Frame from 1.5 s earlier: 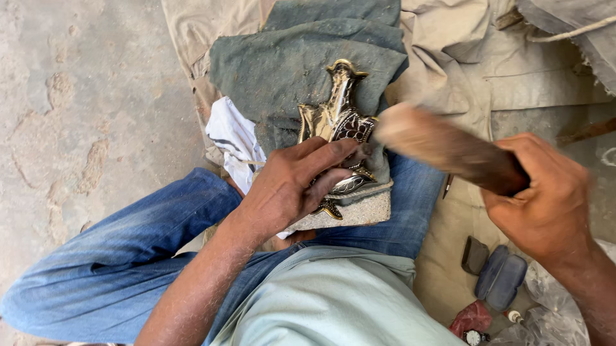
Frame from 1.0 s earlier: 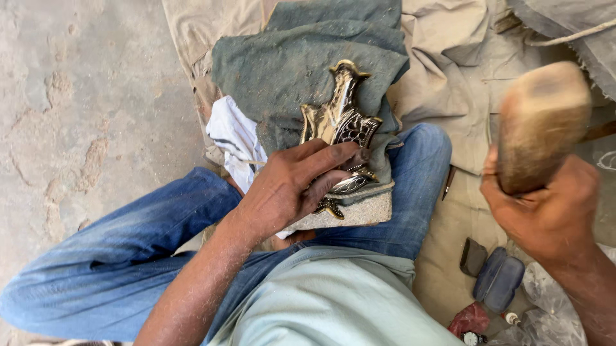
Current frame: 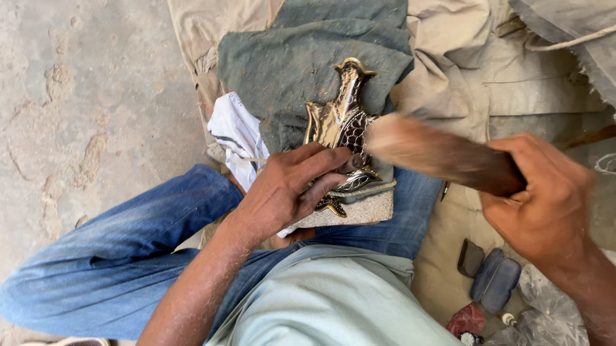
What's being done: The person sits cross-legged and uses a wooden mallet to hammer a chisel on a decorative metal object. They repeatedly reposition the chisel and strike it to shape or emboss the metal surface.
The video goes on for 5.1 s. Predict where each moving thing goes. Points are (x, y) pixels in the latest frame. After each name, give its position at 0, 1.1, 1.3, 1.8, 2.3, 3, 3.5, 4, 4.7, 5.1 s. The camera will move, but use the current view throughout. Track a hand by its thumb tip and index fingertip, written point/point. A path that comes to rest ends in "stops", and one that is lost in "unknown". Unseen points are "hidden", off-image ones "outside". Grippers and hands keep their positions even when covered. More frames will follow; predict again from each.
wooden mallet stick: (448, 157) (569, 231) (536, 272) (568, 200) (599, 15) outside outside (437, 56) (436, 25) (485, 7)
small metal chisel: (351, 164) (266, 137) (275, 136) (383, 101) (350, 90) (350, 90) (348, 93) stops
left hand: (345, 179)/(353, 155) (282, 153)/(267, 130) (290, 151)/(278, 127) (369, 126)/(392, 83) (353, 120)/(345, 75) (353, 119)/(348, 73) (353, 122)/(343, 79) (353, 121)/(345, 89) (350, 123)/(341, 78) (350, 126)/(341, 89)
right hand: (489, 176)/(496, 152) (471, 205)/(522, 200) (396, 206)/(423, 203) (490, 201)/(530, 180) (529, 114)/(557, 92) (524, 48)/outside (498, 71)/(503, 38) (531, 92)/(498, 43) (514, 75)/(492, 36) (553, 96)/(513, 54)

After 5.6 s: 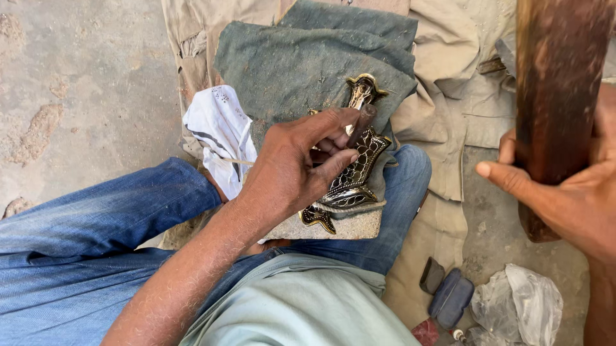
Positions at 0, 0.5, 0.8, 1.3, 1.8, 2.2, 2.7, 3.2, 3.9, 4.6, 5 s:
wooden mallet stick: (561, 96) (549, 81) (467, 104) (445, 116) (429, 101) (426, 116) (501, 76) (435, 109) (442, 123) (433, 115) (440, 132)
small metal chisel: (359, 128) (353, 126) (352, 129) (349, 133) (348, 134) (347, 138) (340, 136) (341, 139) (337, 142) stops
left hand: (352, 159)/(362, 114) (350, 155)/(352, 112) (351, 156)/(348, 122) (349, 157)/(348, 120) (349, 160)/(341, 128) (349, 160)/(344, 123) (342, 161)/(337, 127) (342, 165)/(333, 136) (340, 165)/(330, 127) (339, 168)/(328, 130) (342, 169)/(330, 131)
right hand: (490, 161)/(524, 112) (551, 148)/(553, 131) (524, 170)/(506, 111) (496, 153)/(481, 97) (475, 143)/(473, 78) (470, 148)/(465, 88) (479, 158)/(475, 91) (480, 147)/(453, 92) (481, 147)/(478, 93) (499, 146)/(470, 100) (484, 153)/(469, 100)

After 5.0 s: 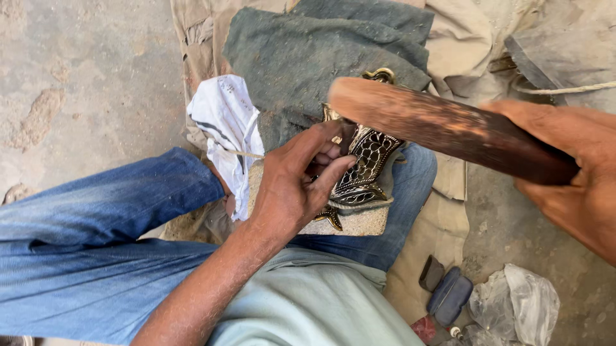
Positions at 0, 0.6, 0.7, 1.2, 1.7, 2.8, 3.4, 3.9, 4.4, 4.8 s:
wooden mallet stick: (454, 131) (497, 81) (487, 77) (424, 121) (405, 134) (407, 156) (417, 158) (514, 100) (460, 225) (443, 250)
small metal chisel: (346, 139) (344, 140) (339, 143) (333, 145) (338, 153) (338, 165) (335, 168) (346, 148) (415, 177) (416, 191)
left hand: (350, 165)/(341, 124) (347, 167)/(336, 129) (345, 168)/(334, 129) (343, 168)/(329, 130) (344, 172)/(332, 141) (344, 179)/(334, 158) (341, 180)/(329, 162) (358, 170)/(349, 139) (402, 171)/(436, 169) (405, 188)/(441, 191)
right hand: (500, 155)/(489, 99) (495, 148)/(484, 102) (499, 149)/(494, 111) (492, 160)/(476, 108) (474, 174)/(464, 107) (466, 186)/(456, 116) (476, 193)/(474, 123) (476, 172)/(494, 149) (403, 262)/(423, 236) (402, 271)/(419, 259)

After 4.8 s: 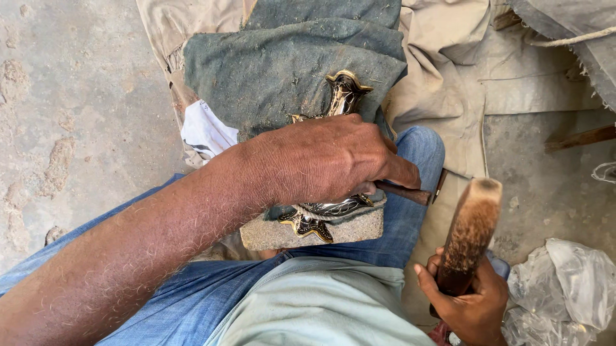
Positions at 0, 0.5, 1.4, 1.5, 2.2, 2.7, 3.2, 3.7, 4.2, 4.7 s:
wooden mallet stick: (468, 242) (454, 256) (418, 212) (417, 212) (407, 158) (385, 181) (417, 221) (414, 226) (496, 244) (543, 297)
small metal chisel: (397, 191) (396, 201) (293, 221) (288, 217) (279, 232) (292, 263) (266, 217) (381, 164) (435, 200) (440, 200)
engraved brass and black vase: (329, 157) (329, 157) (329, 157) (329, 157) (327, 157) (321, 149) (333, 141) stops
left hand: (382, 189)/(427, 187) (386, 181)/(420, 196) (303, 239)/(296, 218) (303, 236)/(295, 215) (279, 236)/(286, 224) (307, 236)/(312, 216) (275, 219)/(284, 198) (383, 192)/(388, 168) (414, 184)/(453, 191) (421, 187)/(468, 201)
right hand: (422, 270)/(440, 255) (421, 261)/(444, 258) (395, 216)/(402, 205) (396, 216)/(402, 207) (356, 204)/(378, 178) (356, 216)/(366, 188) (392, 227)/(402, 208) (396, 241)/(401, 212) (424, 267)/(441, 249) (470, 267)/(493, 266)

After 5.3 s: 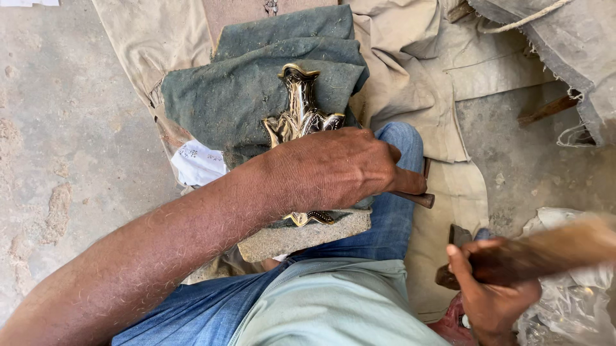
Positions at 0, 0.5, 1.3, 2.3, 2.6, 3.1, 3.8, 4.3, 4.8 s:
wooden mallet stick: (534, 256) (534, 265) (508, 232) (488, 217) (481, 214) (559, 244) (481, 189) (453, 207) (477, 208)
small metal chisel: (406, 195) (402, 194) (404, 192) (398, 189) (394, 186) (384, 182) (366, 158) (374, 165) (371, 176)
left hand: (390, 181)/(432, 188) (387, 185)/(427, 186) (380, 195)/(430, 184) (374, 197)/(423, 176) (371, 197)/(420, 174) (363, 194)/(412, 168) (355, 173)/(366, 152) (363, 180)/(389, 157) (362, 185)/(386, 169)
right hand: (458, 249)/(474, 247) (452, 251)/(464, 250) (465, 243)/(481, 235) (471, 241)/(485, 233) (479, 238)/(493, 229) (489, 230)/(499, 228) (433, 246)/(444, 213) (431, 241)/(452, 228) (430, 228)/(451, 217)

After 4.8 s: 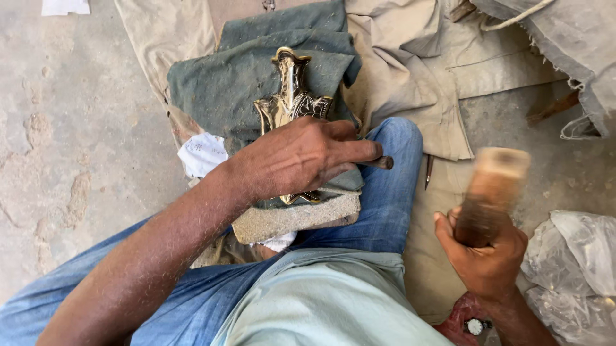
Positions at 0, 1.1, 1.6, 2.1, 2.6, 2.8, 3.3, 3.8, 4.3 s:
wooden mallet stick: (489, 199) (486, 187) (462, 192) (435, 185) (511, 191) (455, 193) (496, 197) (412, 198) (422, 203)
small metal chisel: (371, 161) (368, 155) (374, 157) (369, 160) (363, 165) (360, 162) (363, 166) (360, 173) (357, 178)
left hand: (362, 169)/(386, 153) (357, 164)/(385, 142) (354, 166)/(377, 147) (346, 166)/(370, 149) (341, 167)/(371, 151) (343, 167)/(370, 150) (336, 166)/(368, 154) (337, 161)/(372, 159) (339, 164)/(366, 162)
right hand: (440, 220)/(461, 208) (444, 210)/(458, 209) (447, 211)/(462, 198) (439, 207)/(460, 195) (434, 207)/(449, 199) (430, 207)/(442, 208) (427, 208)/(444, 203) (419, 216)/(434, 209) (411, 220)/(424, 221)

